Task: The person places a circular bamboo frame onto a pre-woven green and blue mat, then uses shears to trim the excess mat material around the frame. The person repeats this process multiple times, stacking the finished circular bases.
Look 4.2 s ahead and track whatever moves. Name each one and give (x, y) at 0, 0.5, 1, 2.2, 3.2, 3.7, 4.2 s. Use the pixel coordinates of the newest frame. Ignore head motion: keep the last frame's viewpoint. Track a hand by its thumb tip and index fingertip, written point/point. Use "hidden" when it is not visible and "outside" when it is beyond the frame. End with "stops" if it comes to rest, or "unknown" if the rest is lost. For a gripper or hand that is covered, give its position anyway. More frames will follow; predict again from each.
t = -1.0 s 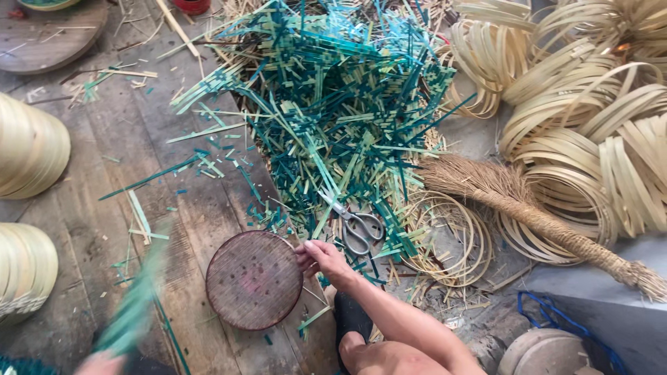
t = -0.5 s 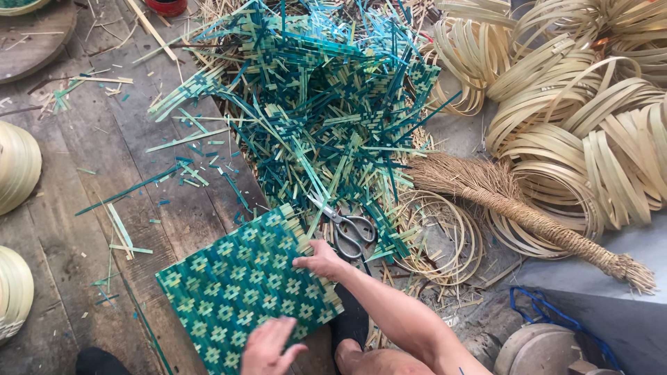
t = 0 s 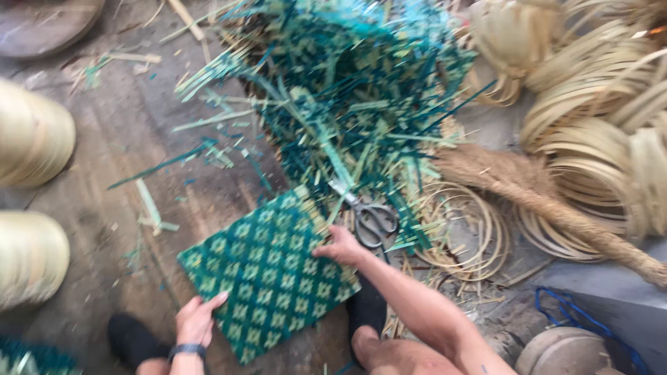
green and blue patterned woven mat: (268, 274) (262, 267) (253, 265) (275, 268) stops
circular bamboo frame: hidden hidden hidden (524, 156) (344, 293) (357, 351) (357, 346)
left hand: (223, 295)/(219, 290) (225, 295)/(217, 292) (253, 309)/(239, 326) (349, 307)/(346, 300) (272, 270)/(289, 257) (231, 258)/(273, 310) (222, 271)/(259, 314)
right hand: (313, 252)/(313, 233) (310, 253)/(312, 238) (309, 255)/(310, 240) (515, 189)/(517, 186) (292, 286)/(284, 269) (282, 330)/(262, 321) (281, 324)/(266, 317)

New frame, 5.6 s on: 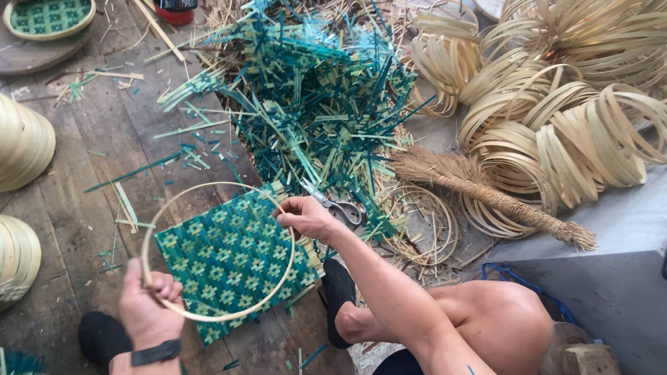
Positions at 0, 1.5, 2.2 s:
circular bamboo frame: (219, 251) (251, 268) (258, 268)
left hand: (135, 264)/(148, 271) (211, 302)/(203, 296) (218, 286)/(212, 285)
right hand: (281, 217)/(279, 216) (285, 240)/(291, 237) (296, 236)/(301, 233)

